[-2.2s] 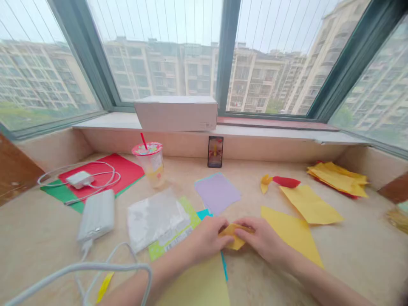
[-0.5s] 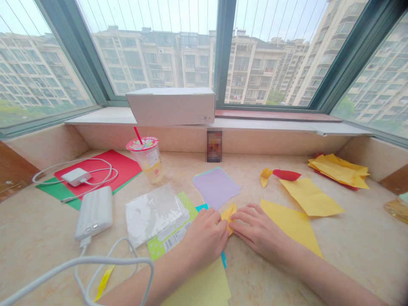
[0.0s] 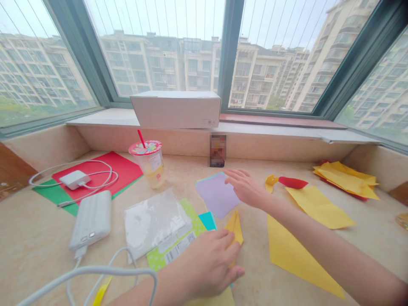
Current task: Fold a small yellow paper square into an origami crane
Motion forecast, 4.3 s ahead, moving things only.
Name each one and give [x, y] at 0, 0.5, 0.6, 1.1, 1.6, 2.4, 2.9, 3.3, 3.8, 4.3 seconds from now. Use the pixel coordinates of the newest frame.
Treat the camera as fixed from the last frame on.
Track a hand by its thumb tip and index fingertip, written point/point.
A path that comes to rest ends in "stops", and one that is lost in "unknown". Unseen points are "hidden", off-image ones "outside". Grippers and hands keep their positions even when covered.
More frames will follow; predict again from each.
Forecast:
small folded yellow origami paper: [235, 229] [235, 229] [236, 230] [236, 232] [234, 234] [234, 233] [238, 233] [238, 236] [239, 237] [242, 238]
left hand: [243, 276]/[236, 261] [242, 276]/[236, 262] [238, 262]/[237, 263] [235, 259]/[240, 261] [233, 259]/[236, 262] [240, 270]/[243, 252] [235, 255]/[238, 256] [235, 249]/[233, 257] [233, 237]/[236, 236] [237, 235]/[234, 246]
right hand: [237, 187]/[226, 188] [235, 178]/[227, 181] [241, 203]/[234, 207] [245, 246]/[239, 249] [237, 234]/[239, 239] [236, 231]/[234, 228] [238, 229]/[235, 226] [238, 228]/[233, 227] [239, 230]/[239, 238] [246, 235]/[237, 241]

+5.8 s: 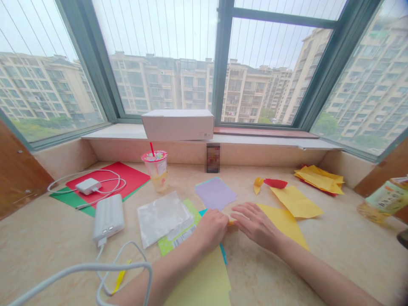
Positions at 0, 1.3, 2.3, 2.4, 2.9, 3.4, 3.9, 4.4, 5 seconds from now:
small folded yellow origami paper: [231, 223] [207, 190] [227, 209] [226, 210] [227, 210] [228, 209] [227, 210] stops
left hand: [225, 222]/[227, 229] [207, 195]/[209, 195] [227, 215]/[230, 213] [226, 214]/[229, 213] [227, 215]/[229, 216] [227, 215]/[229, 218] [225, 213]/[227, 217] [225, 213]/[227, 219] [224, 213]/[225, 213]
right hand: [238, 221]/[233, 219] [218, 188]/[215, 187] [227, 212]/[230, 212] [227, 213]/[226, 212] [228, 211]/[230, 203] [229, 210]/[232, 211] [229, 212]/[228, 213] [228, 212]/[230, 214] [225, 217]/[221, 214]

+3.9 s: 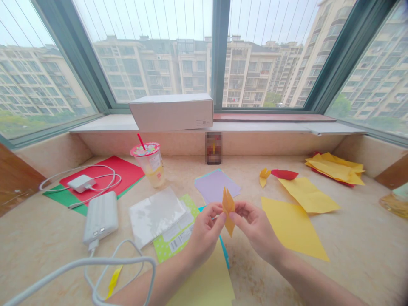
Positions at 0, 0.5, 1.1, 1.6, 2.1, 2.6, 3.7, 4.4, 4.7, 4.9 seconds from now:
small folded yellow origami paper: [228, 210] [229, 212] [226, 210] [225, 208] [228, 211] [229, 213] [229, 214] [227, 216] stops
left hand: [226, 214]/[228, 217] [226, 214]/[229, 220] [225, 214]/[227, 213] [228, 215]/[225, 215] [225, 212]/[229, 210] [222, 209]/[226, 209] [227, 213]/[224, 208] [226, 212]/[230, 217] [223, 210]/[229, 215] [223, 212]/[228, 224]
right hand: [230, 213]/[229, 213] [230, 213]/[232, 214] [226, 219]/[222, 214] [228, 216]/[222, 210] [231, 213]/[228, 211] [233, 209]/[230, 208] [230, 216]/[235, 212] [228, 218]/[224, 219] [226, 220]/[221, 218] [226, 220]/[220, 218]

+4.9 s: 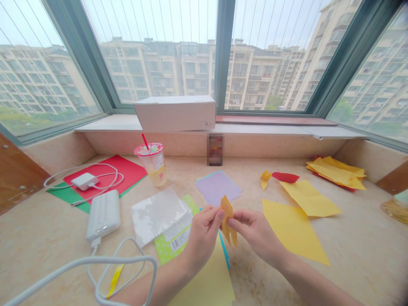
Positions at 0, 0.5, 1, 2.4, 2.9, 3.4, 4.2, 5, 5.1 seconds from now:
small folded yellow origami paper: [228, 218] [235, 228] [224, 213] [221, 217] [225, 221] [234, 235] [239, 235] [228, 217] [230, 215]
left hand: [225, 212]/[229, 224] [236, 230]/[233, 226] [232, 217]/[230, 225] [227, 211]/[232, 217] [231, 215]/[234, 217] [240, 226]/[243, 226] [244, 232]/[248, 228] [232, 212]/[232, 211] [232, 214]/[233, 213]
right hand: [227, 220]/[221, 218] [236, 225]/[233, 232] [218, 169]/[217, 172] [240, 236]/[227, 241] [243, 241]/[230, 241] [241, 238]/[235, 237] [240, 217]/[238, 203] [233, 226]/[231, 213] [235, 223]/[233, 216]

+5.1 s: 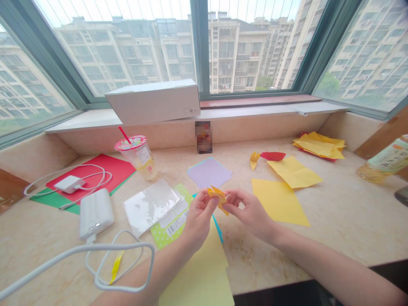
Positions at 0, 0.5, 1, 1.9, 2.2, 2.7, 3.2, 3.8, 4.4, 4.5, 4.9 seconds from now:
small folded yellow origami paper: [218, 198] [232, 222] [234, 202] [223, 214] [225, 207] [228, 219] [221, 209] [226, 205] [221, 194] stops
left hand: [219, 196]/[221, 195] [228, 220]/[234, 223] [226, 213]/[238, 209] [222, 199]/[227, 199] [229, 206]/[231, 200] [230, 211]/[228, 219] [217, 195]/[221, 195] [220, 199]/[227, 201] [220, 197]/[216, 195] [220, 198]/[215, 198] [226, 204]/[223, 203]
right hand: [223, 204]/[221, 198] [230, 205]/[219, 202] [233, 195]/[229, 188] [236, 212]/[216, 202] [236, 201]/[226, 188] [233, 212]/[230, 215] [232, 212]/[218, 206] [232, 205]/[224, 205] [227, 198]/[222, 191] [226, 200]/[220, 193] [225, 201]/[220, 196]

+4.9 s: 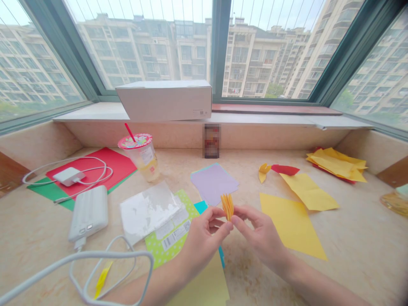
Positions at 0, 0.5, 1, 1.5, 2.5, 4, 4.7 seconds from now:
small folded yellow origami paper: [228, 208] [229, 212] [230, 224] [233, 235] [229, 220] [213, 213] [213, 208]
left hand: [233, 223]/[229, 220] [231, 221]/[233, 217] [225, 224]/[233, 224] [222, 228]/[229, 221] [229, 216]/[229, 223] [229, 218]/[229, 227] [217, 204]/[224, 219]
right hand: [233, 218]/[226, 211] [237, 218]/[227, 214] [242, 231]/[231, 224] [248, 233]/[244, 229] [231, 215]/[228, 219] [225, 176]/[216, 177] [227, 182]/[219, 181]

